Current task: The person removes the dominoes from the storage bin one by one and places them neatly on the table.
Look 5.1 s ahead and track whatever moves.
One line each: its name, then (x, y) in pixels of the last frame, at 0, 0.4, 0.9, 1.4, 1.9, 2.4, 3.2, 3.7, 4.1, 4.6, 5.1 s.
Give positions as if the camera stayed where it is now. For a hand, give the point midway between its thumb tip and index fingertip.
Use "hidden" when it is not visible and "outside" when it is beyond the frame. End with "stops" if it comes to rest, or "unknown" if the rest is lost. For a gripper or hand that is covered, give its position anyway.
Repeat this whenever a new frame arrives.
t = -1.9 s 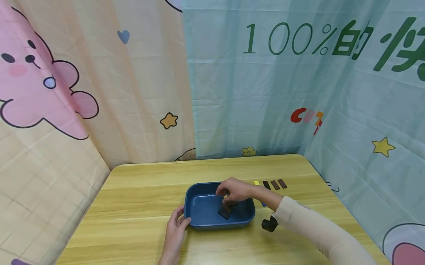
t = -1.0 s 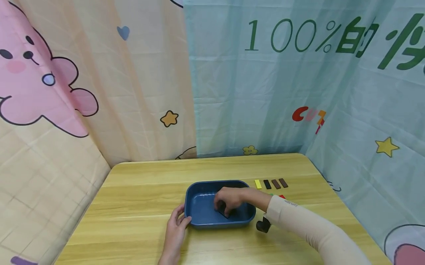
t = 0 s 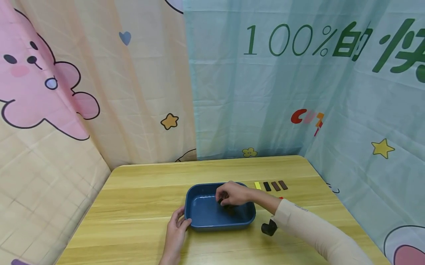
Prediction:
black domino: (221, 202) (224, 200) (235, 195) (247, 193) (260, 195) (279, 195) (292, 200) stops
right hand: (217, 205) (221, 201) (229, 196) (241, 193) (254, 191) (273, 191) (286, 198) (287, 198) (287, 198) (284, 195) (276, 192)

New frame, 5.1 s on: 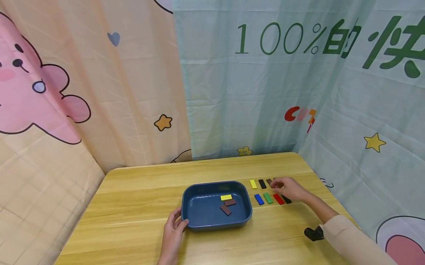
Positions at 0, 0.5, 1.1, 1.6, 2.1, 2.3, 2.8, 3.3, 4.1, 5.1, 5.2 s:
brown domino: (226, 210) (226, 210) (226, 210) (226, 210) (226, 210) (226, 210) (226, 210) (224, 210) (221, 204) (234, 198) (237, 198)
right hand: (271, 190) (266, 190) (255, 190) (238, 191) (226, 197) (224, 199) (219, 207) (221, 212) (219, 207) (234, 200) (237, 200)

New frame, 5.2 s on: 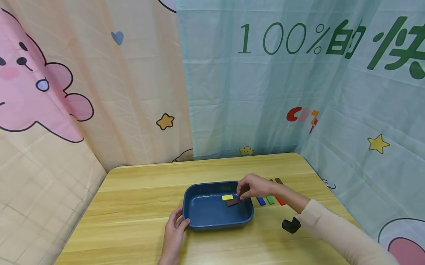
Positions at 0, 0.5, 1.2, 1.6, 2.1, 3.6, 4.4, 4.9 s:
brown domino: (238, 198) (253, 201) (266, 217) stops
right hand: (238, 200) (250, 202) (264, 218) (264, 221) (264, 219) (238, 195) (229, 196) (225, 202)

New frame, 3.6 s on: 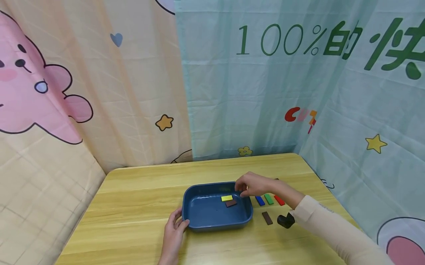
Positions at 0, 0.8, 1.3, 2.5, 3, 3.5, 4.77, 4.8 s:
yellow domino: (226, 198) (226, 198) (226, 198) (226, 200) (227, 198) (232, 193) (258, 190) (259, 191)
right hand: (237, 195) (228, 196) (224, 202) (223, 205) (225, 199) (231, 195) (258, 192) (258, 193)

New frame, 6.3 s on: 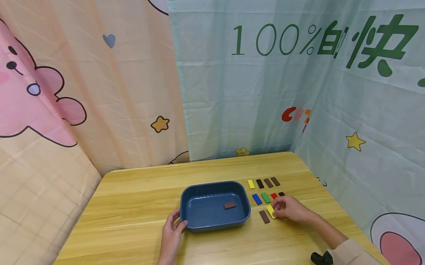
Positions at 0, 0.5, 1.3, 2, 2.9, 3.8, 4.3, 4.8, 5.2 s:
brown domino: (230, 205) (230, 205) (230, 205) (230, 205) (230, 205) (229, 205) (226, 204) (227, 199) (228, 196)
right hand: (271, 213) (272, 214) (266, 204) (249, 194) (223, 199) (225, 208) (225, 206) (226, 202) (226, 199)

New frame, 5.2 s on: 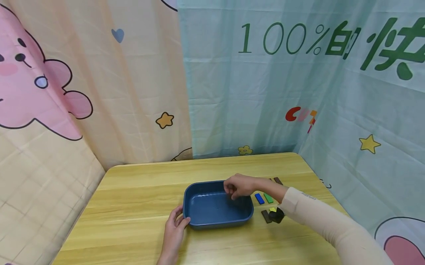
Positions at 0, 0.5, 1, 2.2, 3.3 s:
brown domino: (230, 195) (232, 191) (237, 181) (258, 191) (287, 215)
right hand: (229, 198) (230, 193) (235, 184) (259, 191) (285, 214)

